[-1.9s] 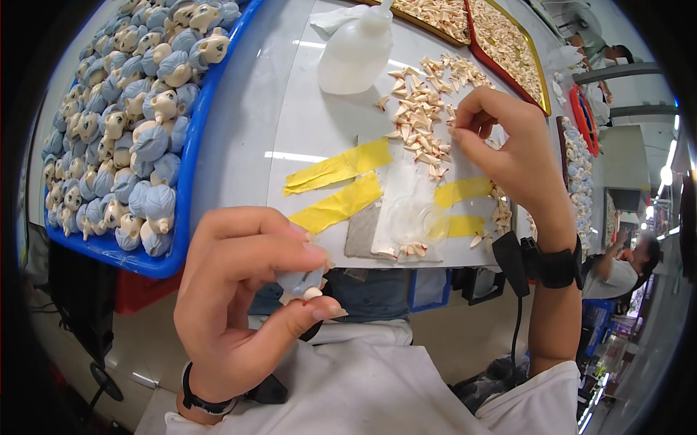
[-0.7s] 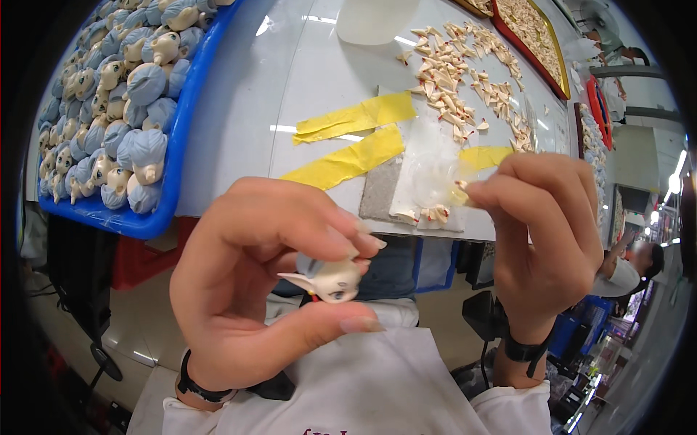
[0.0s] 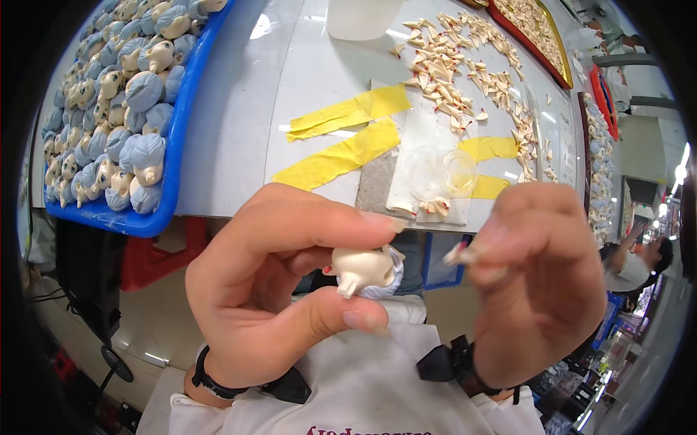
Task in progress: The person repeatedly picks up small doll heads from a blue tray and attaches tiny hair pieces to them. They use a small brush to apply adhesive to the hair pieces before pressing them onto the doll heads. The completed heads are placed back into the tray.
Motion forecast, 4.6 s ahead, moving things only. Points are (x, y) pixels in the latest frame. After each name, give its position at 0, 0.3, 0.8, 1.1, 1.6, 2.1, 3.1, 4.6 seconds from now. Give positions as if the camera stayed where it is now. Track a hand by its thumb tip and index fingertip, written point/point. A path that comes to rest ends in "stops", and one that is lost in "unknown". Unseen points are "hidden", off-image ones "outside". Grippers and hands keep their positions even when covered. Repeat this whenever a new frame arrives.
blue-haired doll head: (367, 270) (372, 277) (394, 282) (470, 287) (598, 211) hidden hidden hidden
blue-haired doll head: hidden hidden hidden hidden hidden hidden (81, 108) (295, 265)
pointed doll ear piece: (457, 254) (400, 276) (428, 293) hidden hidden hidden hidden hidden
left hand: (399, 345)/(348, 220) (401, 366)/(354, 228) (430, 350)/(353, 193) (421, 336)/(364, 185) (52, 210)/(59, 161) (89, 126)/(76, 86) (89, 107)/(89, 82) (324, 297)/(270, 202)
right hand: (464, 249)/(485, 236) (414, 268)/(435, 267) (415, 336)/(476, 249) (454, 305)/(505, 211) (597, 218)/(600, 197) (577, 171)/(577, 151) (596, 158)/(594, 157) (491, 176)/(500, 157)

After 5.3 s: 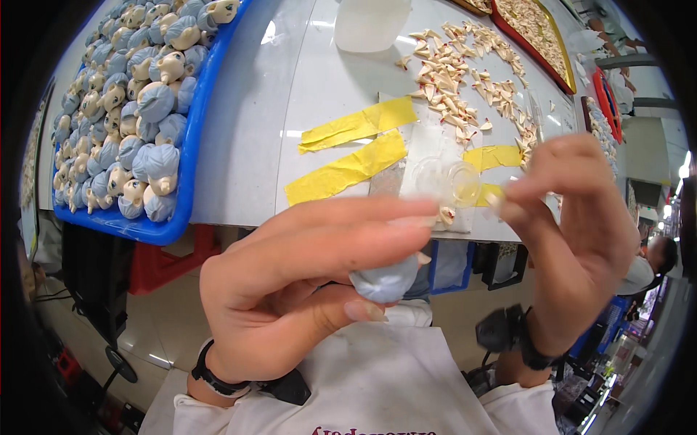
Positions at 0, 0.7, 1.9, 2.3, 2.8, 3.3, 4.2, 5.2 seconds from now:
blue-haired doll head: (384, 276) (415, 307) (346, 262) (349, 280) (360, 269) (363, 281) (387, 285) (432, 280)
pointed doll ear piece: (493, 202) (428, 318) (341, 281) (321, 282) hidden hidden hidden hidden
pointed doll ear piece: hidden hidden (537, 133) (528, 179) (492, 173) (467, 171) (409, 285) (459, 257)
left hand: (393, 319)/(359, 217) (439, 344)/(416, 268) (385, 310)/(343, 226) (395, 327)/(348, 246) (397, 332)/(366, 271) (387, 344)/(354, 242) (405, 370)/(365, 250) (463, 318)/(377, 213)
right hand: (499, 214)/(524, 196) (432, 296)/(465, 306) (550, 145)/(541, 124) (540, 183)/(545, 170) (507, 179)/(516, 164) (496, 174)/(500, 169) (422, 278)/(439, 282) (435, 313)/(481, 240)

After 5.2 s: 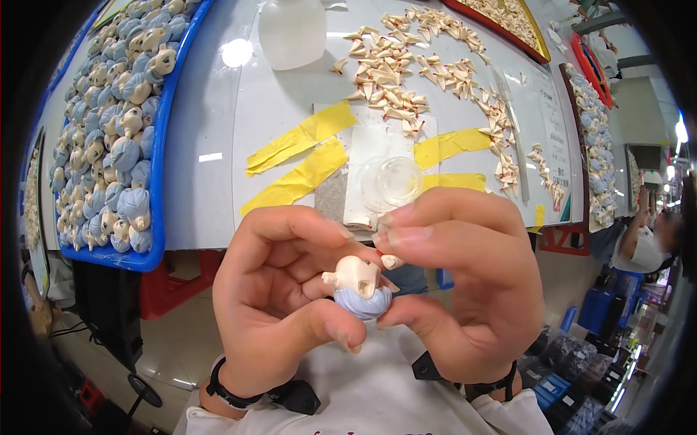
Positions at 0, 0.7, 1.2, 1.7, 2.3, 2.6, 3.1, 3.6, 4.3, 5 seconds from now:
blue-haired doll head: (360, 288) (355, 301) (355, 300) (363, 294) (371, 300) (360, 327) (355, 329) (364, 332) (358, 339) (375, 338)
pointed doll ear piece: (390, 261) (420, 280) (433, 269) (388, 318) (387, 310) (388, 331) (379, 330) (381, 337) (387, 337) (392, 348)
left hand: (367, 330)/(318, 224) (367, 346)/(323, 244) (377, 360)/(319, 254) (384, 319)/(337, 298) (379, 315)/(361, 316) (376, 357)/(328, 306) (370, 376)/(324, 296) (377, 368)/(339, 317) (362, 368)/(343, 313) (365, 356)/(365, 324)
right hand: (377, 321)/(407, 241) (420, 269)/(452, 262) (422, 283)/(485, 263) (387, 320)/(463, 282) (386, 315)/(465, 275) (370, 357)/(446, 312) (358, 357)/(400, 322) (358, 360)/(399, 328) (377, 327)/(412, 321) (397, 337)/(416, 334)

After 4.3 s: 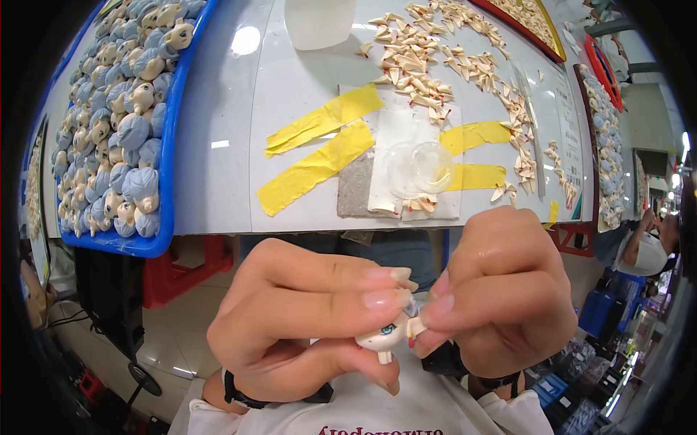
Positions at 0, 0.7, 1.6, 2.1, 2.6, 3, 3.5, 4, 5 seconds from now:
blue-haired doll head: (387, 330) (403, 328) (362, 298) (374, 298) (372, 303) (384, 326) (379, 302) (387, 301) (619, 183)
pointed doll ear piece: (416, 327) (419, 338) (391, 302) (400, 299) (398, 304) (405, 330) (400, 297) (407, 295) hidden
left hand: (387, 360)/(375, 302) (389, 347)/(397, 313) (367, 348)/(350, 253) (375, 332)/(351, 257) (380, 340)/(357, 266) (395, 366)/(372, 291) (387, 373)/(358, 247) (402, 349)/(372, 251) (392, 312)/(381, 277)
right hand: (403, 317)/(446, 310) (421, 328)/(445, 324) (397, 311)/(424, 296) (430, 287)/(429, 290) (430, 286)/(420, 297) (425, 326)/(419, 325) (378, 337)/(430, 290) (389, 347)/(431, 286) (619, 185)/(622, 168)

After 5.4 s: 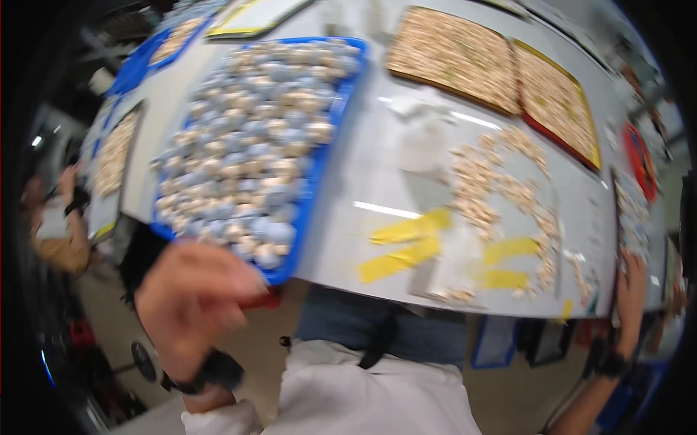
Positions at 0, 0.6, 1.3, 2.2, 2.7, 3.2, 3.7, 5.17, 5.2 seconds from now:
blue-haired doll head: hidden hidden (356, 336) (374, 314) (371, 315) (349, 311) (319, 306) (390, 327) (390, 328)
translucent glue bottle: (423, 147) (423, 147) (435, 152) (548, 264) (553, 271) (527, 199) (410, 165) stops
left hand: (241, 312)/(241, 287) (118, 180)/(119, 166) (367, 358)/(366, 325) (381, 344)/(378, 298) (379, 343)/(376, 298) (360, 338)/(354, 297) (332, 332)/(320, 292) (403, 352)/(380, 308) (407, 354)/(377, 307)
right hand: (628, 278)/(630, 255) (638, 281)/(640, 266) (444, 175)/(432, 135) (550, 271)/(552, 237) (544, 279)/(556, 246) (519, 222)/(526, 165) (527, 167)/(518, 141) (571, 259)/(576, 251) (569, 256)/(575, 249)

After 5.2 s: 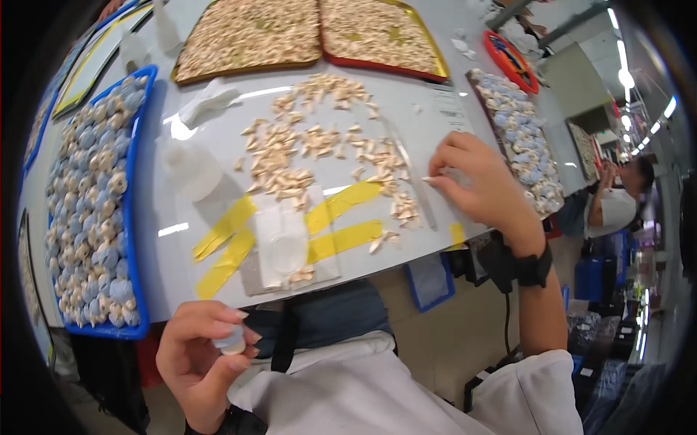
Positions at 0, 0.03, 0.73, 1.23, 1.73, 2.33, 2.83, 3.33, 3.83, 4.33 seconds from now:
blue-haired doll head: (230, 339) (228, 341) (247, 329) (247, 332) (245, 335) (252, 336) (246, 333) (270, 344) (233, 330) (229, 333)
pointed doll ear piece: (428, 179) (427, 177) (464, 259) (371, 224) (334, 313) (322, 243) (294, 319) (268, 355) (228, 341) (219, 338)
pointed doll ear piece: hidden hidden hidden hidden hidden hidden hidden hidden (393, 189) (425, 168)
left hand: (250, 361)/(217, 323) (250, 363)/(214, 323) (261, 357)/(239, 308) (265, 357)/(239, 315) (260, 356)/(251, 323) (264, 369)/(252, 319) (266, 380)/(244, 310) (291, 367)/(251, 326) (267, 379)/(229, 307) (265, 378)/(223, 311)
right hand: (443, 183)/(446, 172) (439, 180)/(443, 170) (459, 267)/(468, 248) (370, 223)/(391, 210) (321, 302)/(352, 293) (339, 229)/(331, 224) (302, 294)/(293, 295) (285, 331)/(261, 336) (412, 189)/(410, 175) (435, 176)/(428, 162)

